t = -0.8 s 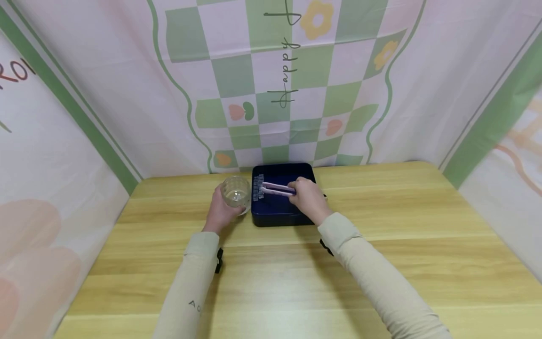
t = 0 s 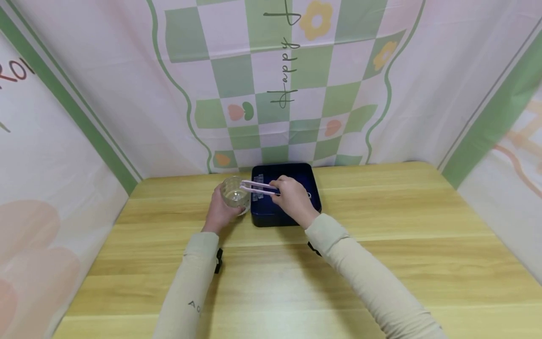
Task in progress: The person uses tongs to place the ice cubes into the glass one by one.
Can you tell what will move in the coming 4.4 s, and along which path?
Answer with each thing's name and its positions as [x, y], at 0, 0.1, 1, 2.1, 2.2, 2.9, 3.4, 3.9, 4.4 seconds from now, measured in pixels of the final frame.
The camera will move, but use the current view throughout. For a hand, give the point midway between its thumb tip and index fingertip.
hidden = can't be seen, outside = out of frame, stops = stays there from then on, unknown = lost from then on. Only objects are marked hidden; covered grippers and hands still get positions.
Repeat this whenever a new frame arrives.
pink and blue tongs: [268, 189] [267, 190] [265, 192] [274, 183] [277, 184] [283, 194] stops
right hand: [281, 191] [280, 192] [279, 193] [288, 185] [290, 186] [297, 195] stops

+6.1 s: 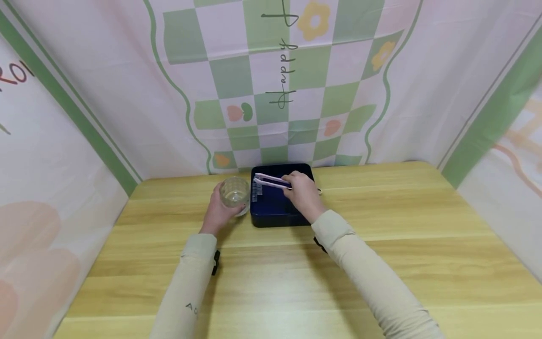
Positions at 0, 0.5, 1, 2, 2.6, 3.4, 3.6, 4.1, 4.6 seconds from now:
pink and blue tongs: [281, 183] [270, 184] [264, 192] [265, 190] [274, 185] [279, 197] stops
clear ice cube: [257, 178] [244, 179] [239, 189] hidden hidden hidden hidden hidden hidden
right hand: [294, 184] [283, 186] [277, 193] [279, 192] [287, 187] [292, 197] stops

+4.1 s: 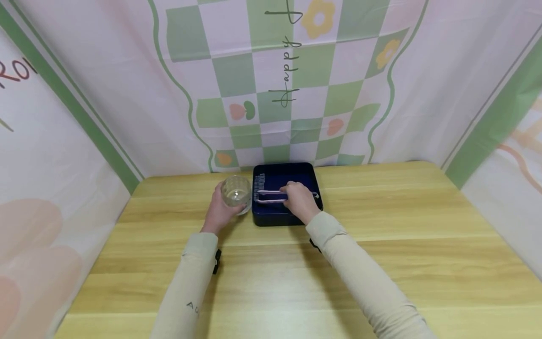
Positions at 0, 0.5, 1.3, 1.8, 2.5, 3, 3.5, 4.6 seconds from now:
pink and blue tongs: [280, 197] [281, 198] [281, 198] [286, 192] [280, 179] [265, 187] [263, 190] [267, 182]
clear ice cube: [257, 197] [257, 197] [259, 198] [263, 191] [255, 175] [240, 185] [239, 189] hidden
right hand: [293, 197] [293, 198] [295, 198] [301, 193] [293, 180] [279, 188] [277, 191] [280, 184]

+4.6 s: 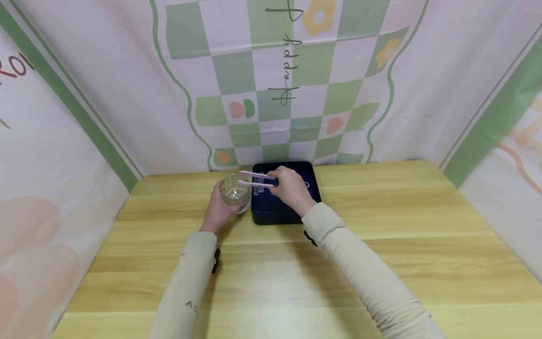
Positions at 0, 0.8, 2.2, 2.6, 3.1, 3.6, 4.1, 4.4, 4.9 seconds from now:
pink and blue tongs: [266, 181] [282, 187] [283, 192] [286, 191] [287, 184] [282, 178] [267, 182] [263, 185] [263, 187]
clear ice cube: hidden [260, 188] [261, 190] [264, 189] [263, 179] [256, 172] [241, 177] [237, 182] [237, 184]
right hand: [279, 182] [295, 187] [297, 192] [300, 190] [300, 184] [295, 179] [281, 183] [278, 187] [277, 188]

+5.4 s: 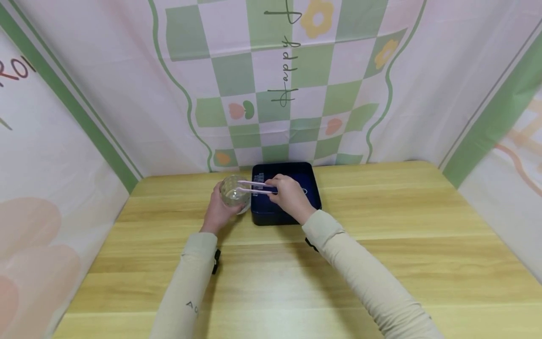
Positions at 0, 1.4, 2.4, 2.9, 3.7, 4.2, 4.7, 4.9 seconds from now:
pink and blue tongs: [264, 188] [278, 191] [277, 194] [277, 196] [280, 194] [282, 188] [282, 180] [278, 180]
clear ice cube: [255, 195] [255, 195] [255, 195] [255, 194] [257, 193] [259, 184] [258, 174] [253, 174]
right hand: [278, 190] [292, 191] [291, 195] [290, 196] [293, 195] [295, 189] [296, 181] [291, 181]

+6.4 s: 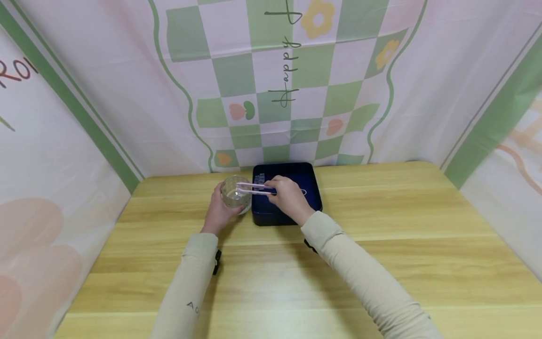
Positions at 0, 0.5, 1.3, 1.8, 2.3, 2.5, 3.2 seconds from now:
pink and blue tongs: [263, 189] [263, 189] [276, 182] [277, 190] stops
right hand: [277, 191] [277, 190] [290, 184] [291, 192] stops

